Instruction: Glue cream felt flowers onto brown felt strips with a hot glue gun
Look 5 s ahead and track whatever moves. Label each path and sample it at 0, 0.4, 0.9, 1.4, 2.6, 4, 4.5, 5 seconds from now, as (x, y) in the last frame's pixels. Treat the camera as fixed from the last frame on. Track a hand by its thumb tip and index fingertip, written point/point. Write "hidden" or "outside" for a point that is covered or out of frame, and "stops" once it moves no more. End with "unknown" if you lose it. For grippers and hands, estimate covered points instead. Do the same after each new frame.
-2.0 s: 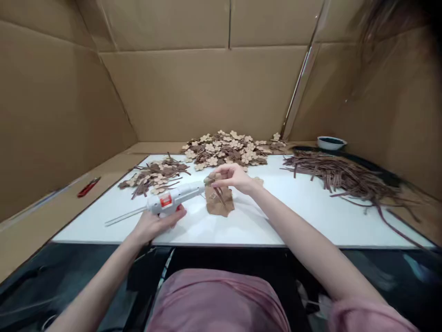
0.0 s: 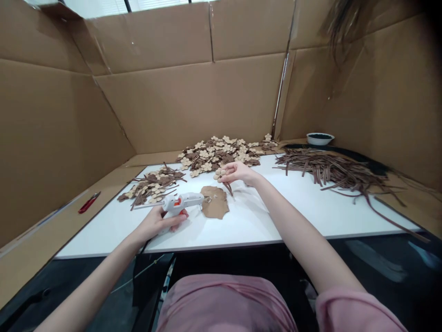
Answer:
white hot glue gun: (177, 204) (190, 198) (185, 201) stops
left hand: (186, 216)/(185, 216) (199, 210)/(196, 209) (193, 214)/(194, 209) (185, 217)/(186, 212) (212, 192)/(212, 189) (214, 192)/(212, 191) (212, 181)/(209, 180) (210, 178)/(209, 177)

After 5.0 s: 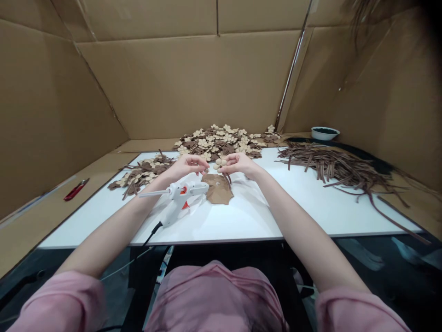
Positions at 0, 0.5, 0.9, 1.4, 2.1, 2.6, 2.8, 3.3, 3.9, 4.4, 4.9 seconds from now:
cream felt flower with brown strips: (222, 166) (221, 166) (220, 168) (216, 168) (216, 169) (214, 170) (214, 170) (208, 165) (206, 164) (207, 166) (213, 169)
left hand: (209, 169)/(209, 168) (210, 173)/(210, 169) (211, 168)/(208, 166) (214, 172)/(211, 169) (215, 173)/(213, 169) (213, 167)/(208, 160) (213, 168)/(206, 160) (210, 166)/(200, 159) (206, 164)/(196, 157) (209, 167)/(199, 161) (213, 169)/(202, 164)
right hand: (220, 173)/(223, 166) (220, 173)/(222, 167) (218, 175)/(219, 167) (214, 174)/(218, 163) (212, 177)/(218, 163) (213, 178)/(216, 166) (212, 178)/(216, 166) (212, 180)/(215, 168) (212, 168)/(215, 168) (213, 176)/(212, 165) (213, 177)/(213, 163)

